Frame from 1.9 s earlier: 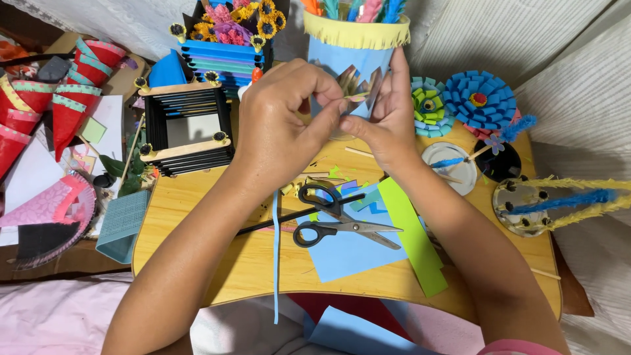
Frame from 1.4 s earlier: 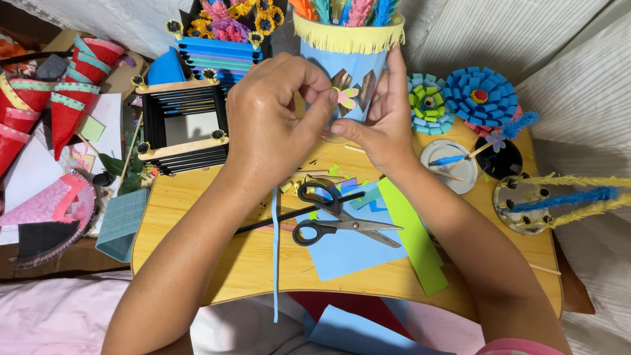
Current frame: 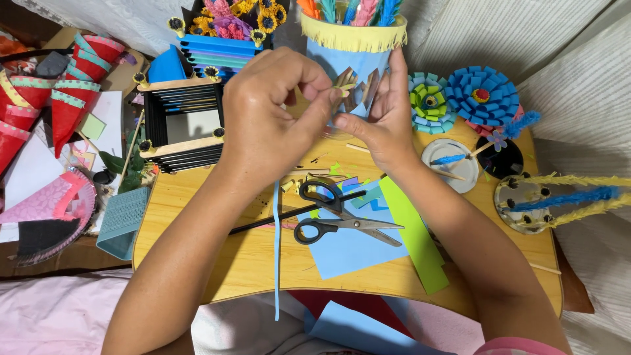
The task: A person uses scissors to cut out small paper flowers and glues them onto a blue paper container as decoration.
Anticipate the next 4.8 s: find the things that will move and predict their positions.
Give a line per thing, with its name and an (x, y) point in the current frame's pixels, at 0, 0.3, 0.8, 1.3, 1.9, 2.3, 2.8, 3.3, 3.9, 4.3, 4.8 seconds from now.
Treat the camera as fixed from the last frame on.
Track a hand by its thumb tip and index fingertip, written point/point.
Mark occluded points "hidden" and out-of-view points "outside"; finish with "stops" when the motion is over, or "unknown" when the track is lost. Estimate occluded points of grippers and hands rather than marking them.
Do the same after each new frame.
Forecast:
blue paper container with yellow fringe and pipe cleaners: (349, 69) (363, 77) (364, 73) (338, 65) (339, 70) (326, 81) stops
small green and pink paper flower: (344, 90) (338, 90) (340, 105) (334, 103) (332, 108) (337, 106) (377, 114) (377, 132) (360, 141) (357, 147) (361, 132)
white glue bottle with orange tip: (274, 110) (274, 110) (274, 110) (274, 110) (274, 110) (274, 110) (274, 110) (274, 110) (274, 110) (277, 114) (386, 167)
left hand: (328, 91)/(321, 100) (323, 88)/(313, 97) (328, 96)/(320, 106) (317, 92)/(315, 94) (320, 98)/(316, 87) (324, 97)/(329, 74) (383, 121)/(403, 111) (274, 95)/(280, 78) (290, 84)/(258, 63) (281, 87)/(257, 83) (388, 172)/(389, 147)
right hand: (337, 119)/(394, 44) (344, 109)/(388, 51) (343, 108)/(381, 49) (316, 89)/(347, 37) (318, 107)/(346, 66) (378, 131)/(380, 118) (399, 137)/(398, 108) (383, 136)/(399, 119) (365, 145)/(373, 138) (366, 147)/(366, 139) (393, 123)/(376, 147)

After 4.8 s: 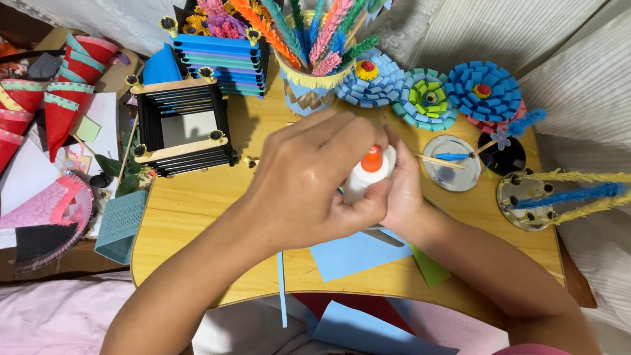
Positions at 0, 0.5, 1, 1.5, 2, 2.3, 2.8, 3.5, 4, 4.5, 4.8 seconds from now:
small green and pink paper flower: (352, 132) (356, 116) (366, 113) (356, 133) (345, 155) (345, 155) (344, 155) (345, 156) (346, 155) (346, 148) (356, 130)
white glue bottle with orange tip: (367, 177) (408, 156) (379, 151) (297, 70) (296, 73) (295, 81) (294, 82) (295, 84) (296, 83) (233, 62) (230, 56)
left hand: (376, 177)/(376, 151) (397, 192)/(390, 153) (322, 189)/(326, 162) (256, 55)/(265, 42) (314, 86)/(265, 30) (319, 93)/(272, 33) (321, 93)/(274, 37) (323, 97)/(276, 43) (324, 98)/(275, 41) (217, 31)/(203, 46) (281, 67)/(221, 27)
right hand: (384, 122)/(368, 147) (417, 115)/(366, 116) (400, 113)/(377, 109) (364, 139)/(365, 128) (349, 162)/(351, 141) (347, 163)/(355, 138) (349, 156)/(359, 113) (355, 152)/(358, 112) (354, 152)/(357, 112) (356, 152)/(358, 112) (364, 135)/(369, 102)

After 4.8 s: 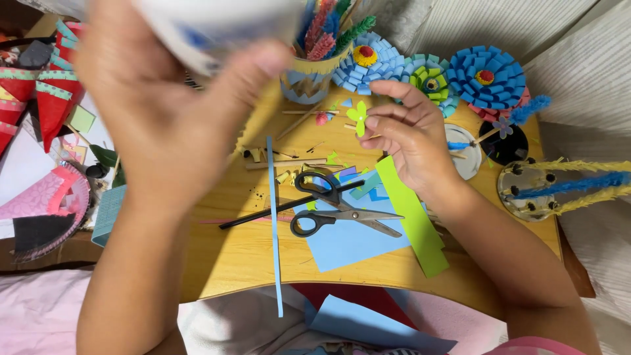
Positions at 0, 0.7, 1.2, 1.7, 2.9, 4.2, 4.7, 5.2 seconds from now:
small green and pink paper flower: (359, 117) (357, 116) (355, 120) (354, 121) (364, 157) (325, 165) (316, 159) (311, 161)
white glue bottle with orange tip: (222, 28) (239, 91) (249, 86) stops
left hand: (280, 45)/(214, 1) (243, 118)/(252, 116) (248, 117)/(264, 109) (317, 137)/(313, 139) (325, 156)/(316, 178) (320, 153)/(318, 158) (308, 148)/(307, 153) (303, 152)/(303, 157)
right hand: (367, 123)/(372, 88) (367, 120)/(373, 90) (364, 124)/(368, 95) (360, 130)/(362, 107) (368, 147)/(367, 151) (376, 112)/(379, 89) (318, 102)/(368, 29) (306, 96)/(328, 43)

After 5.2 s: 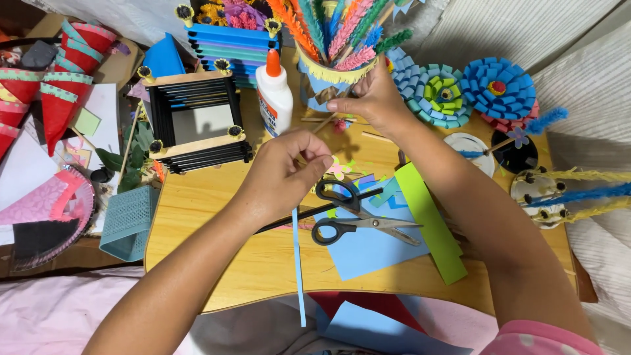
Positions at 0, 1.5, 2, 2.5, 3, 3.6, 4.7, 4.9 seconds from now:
blue paper container with yellow fringe and pipe cleaners: (333, 81) (425, 51) (408, 60) (404, 67) (402, 67) stops
small green and pink paper flower: (337, 169) (420, 121) (401, 110) (392, 100) (383, 98) stops
left hand: (329, 160)/(330, 164) (404, 111)/(402, 116) (382, 105)/(382, 109) (373, 97)/(373, 95) (370, 97)/(372, 96) (376, 101)/(367, 97) (376, 97)/(357, 103) (380, 104)/(356, 99)
right hand: (327, 103)/(349, 51) (398, 94)/(431, 36) (398, 100)/(409, 35) (436, 88)/(407, 34) (388, 105)/(406, 34) (385, 102)/(402, 41) (393, 100)/(407, 37) (394, 100)/(406, 39)

